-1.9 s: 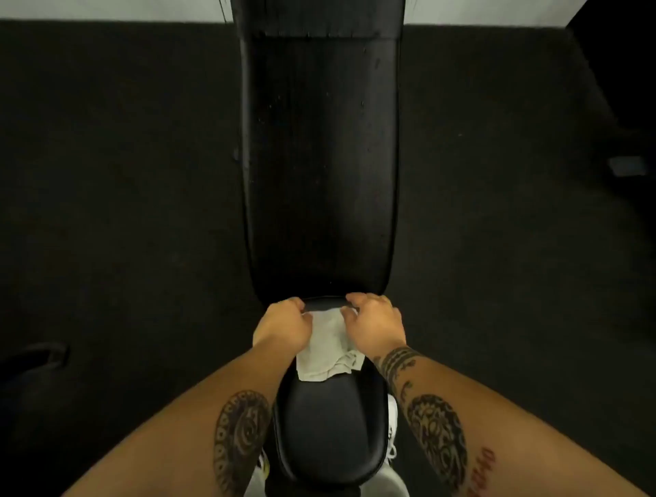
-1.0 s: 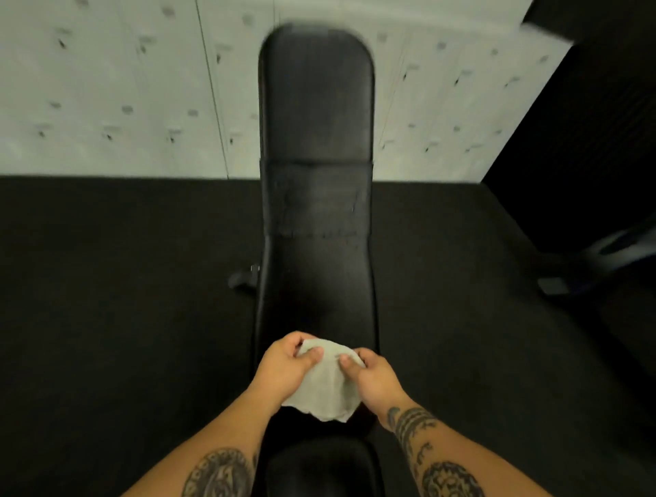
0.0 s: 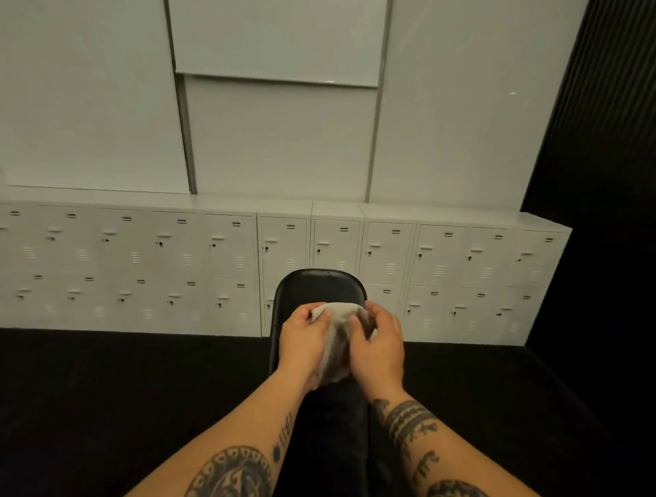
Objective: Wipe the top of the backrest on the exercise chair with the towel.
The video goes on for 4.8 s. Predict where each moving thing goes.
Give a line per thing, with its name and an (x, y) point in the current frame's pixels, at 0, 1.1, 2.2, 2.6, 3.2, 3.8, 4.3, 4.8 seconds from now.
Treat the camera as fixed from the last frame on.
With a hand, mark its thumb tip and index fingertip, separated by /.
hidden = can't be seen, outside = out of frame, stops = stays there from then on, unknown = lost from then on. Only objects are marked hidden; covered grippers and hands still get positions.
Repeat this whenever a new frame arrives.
small white towel: (336, 341) (338, 293) (346, 291) (340, 287) (351, 299) (350, 300) (352, 301) (357, 320)
left hand: (326, 310)/(330, 304) (305, 269)/(305, 263) (305, 268)/(311, 266) (306, 268)/(311, 265) (306, 267)/(311, 265) (339, 277)/(339, 264) stops
right hand: (353, 316)/(363, 302) (342, 270)/(346, 264) (345, 274)/(346, 272) (338, 270)/(340, 269) (357, 268)/(356, 275) (353, 282)/(359, 278) (352, 286)/(359, 275) (363, 300)/(366, 303)

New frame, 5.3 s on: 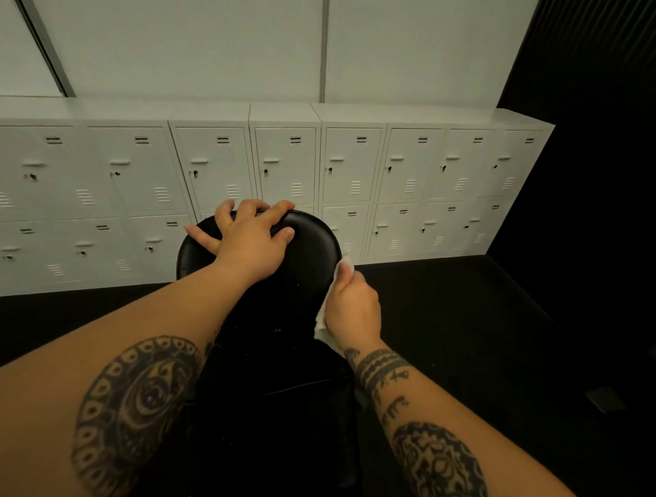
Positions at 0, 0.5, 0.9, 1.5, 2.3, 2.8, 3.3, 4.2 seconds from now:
small white towel: (327, 310) (322, 292) (327, 289) (319, 253) (344, 356) (337, 342) (299, 250) (291, 255)
left hand: (290, 223)/(291, 203) (289, 223)/(290, 201) (289, 223)/(290, 202) (288, 223)/(291, 203) (291, 227)/(293, 206) (291, 224)/(292, 201) (204, 222)/(207, 219) (201, 223)/(211, 218)
right hand: (347, 263)/(337, 281) (347, 243)/(338, 265) (340, 259)/(340, 266) (314, 238)/(317, 230) (343, 350)/(342, 346) (339, 341)/(332, 328) (300, 216)/(303, 207) (295, 233)/(289, 225)

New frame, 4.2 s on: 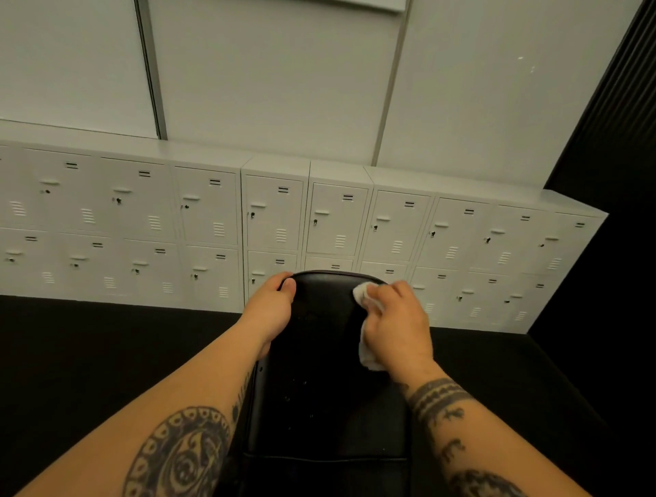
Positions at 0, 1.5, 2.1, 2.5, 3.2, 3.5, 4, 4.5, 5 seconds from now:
small white towel: (365, 320) (334, 270) (261, 337) (286, 304) (240, 383) (259, 380) (230, 418) (364, 339) (334, 319)
left hand: (287, 277)/(292, 272) (333, 262)/(333, 257) (265, 277)/(268, 297) (305, 254)/(301, 261) (250, 323)/(254, 343) (252, 327)/(256, 355) (216, 354)/(222, 373) (252, 319)/(261, 304) (268, 331)/(267, 299)
right hand: (373, 300)/(366, 291) (389, 310)/(401, 305) (392, 310)/(403, 306) (389, 309)/(401, 304) (390, 309)/(403, 304) (390, 309)/(405, 303) (365, 322)/(387, 294) (382, 304)/(382, 293) (342, 325)/(340, 315)

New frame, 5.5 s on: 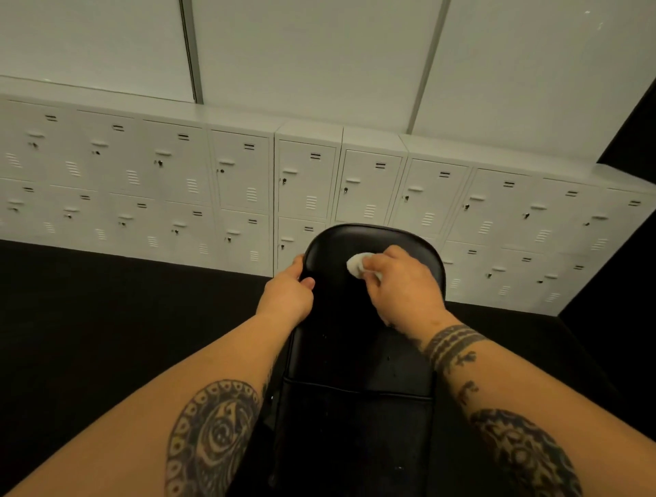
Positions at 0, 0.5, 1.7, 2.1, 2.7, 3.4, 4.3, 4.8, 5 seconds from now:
small white towel: (361, 267) (379, 275) (406, 270) (427, 276) (415, 250) (368, 234) (394, 261) (416, 311) (413, 343)
left hand: (308, 277)/(309, 251) (306, 278)/(304, 250) (307, 278)/(308, 248) (307, 278)/(309, 249) (335, 224)/(324, 212) (346, 220)/(347, 222) (340, 232)/(343, 213) (351, 293)/(339, 249) (352, 295)/(341, 252)
right hand: (367, 269)/(363, 262) (386, 274)/(382, 266) (409, 255)/(407, 247) (433, 272)/(433, 270) (424, 243)/(421, 239) (369, 242)/(369, 226) (396, 257)/(395, 244) (410, 299)/(410, 284) (414, 342)/(408, 328)

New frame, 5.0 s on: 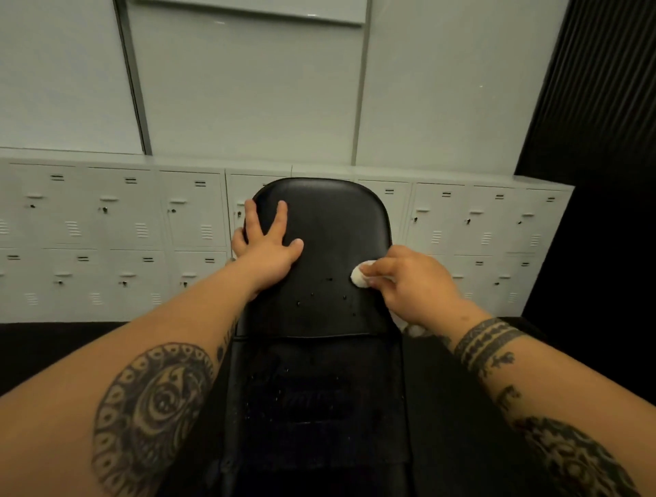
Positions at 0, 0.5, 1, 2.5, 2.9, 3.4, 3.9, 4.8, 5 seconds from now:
small white towel: (367, 279) (368, 290) (377, 308) (351, 257) (379, 257) (374, 285) (323, 237) (360, 277) (296, 251)
left hand: (298, 240)/(282, 202) (322, 266)/(285, 203) (320, 267)/(285, 204) (320, 268)/(284, 201) (320, 268)/(285, 201) (320, 269)/(285, 203) (320, 269)/(285, 202) (278, 221)/(280, 192) (310, 189)/(313, 184)
right hand: (366, 275)/(360, 266) (367, 284)/(362, 270) (376, 297)/(367, 285) (351, 258)/(353, 248) (383, 221)/(387, 217) (392, 236)/(390, 252) (324, 239)/(325, 230) (351, 217)/(351, 220) (299, 173)/(293, 179)

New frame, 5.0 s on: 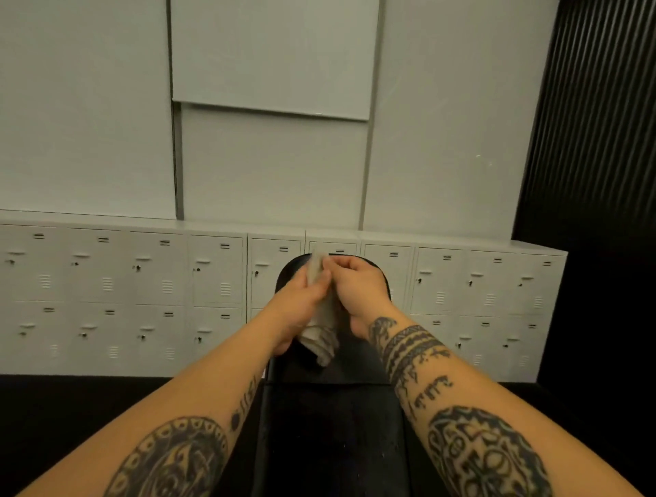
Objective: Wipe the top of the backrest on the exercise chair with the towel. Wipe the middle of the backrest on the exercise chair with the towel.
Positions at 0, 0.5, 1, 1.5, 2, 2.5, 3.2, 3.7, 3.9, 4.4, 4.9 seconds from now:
small white towel: (320, 313) (261, 335) (294, 336) (303, 309) (302, 308) (298, 369) (385, 352) (357, 353) (339, 334) (360, 362) (324, 373)
left hand: (331, 270)/(332, 264) (260, 300)/(256, 302) (292, 339)/(288, 327) (301, 312)/(293, 309) (300, 306)/(293, 305) (292, 368)/(295, 356) (274, 313)/(273, 302) (286, 333)/(273, 301) stops
right hand: (324, 260)/(320, 263) (371, 338)/(385, 335) (369, 341)/(383, 340) (369, 339)/(385, 339) (370, 340)/(384, 340) (369, 341)/(393, 333) (385, 317)/(388, 312) (364, 353)/(353, 343) (338, 320)/(335, 317) (368, 359)/(353, 355) (334, 379)/(322, 378)

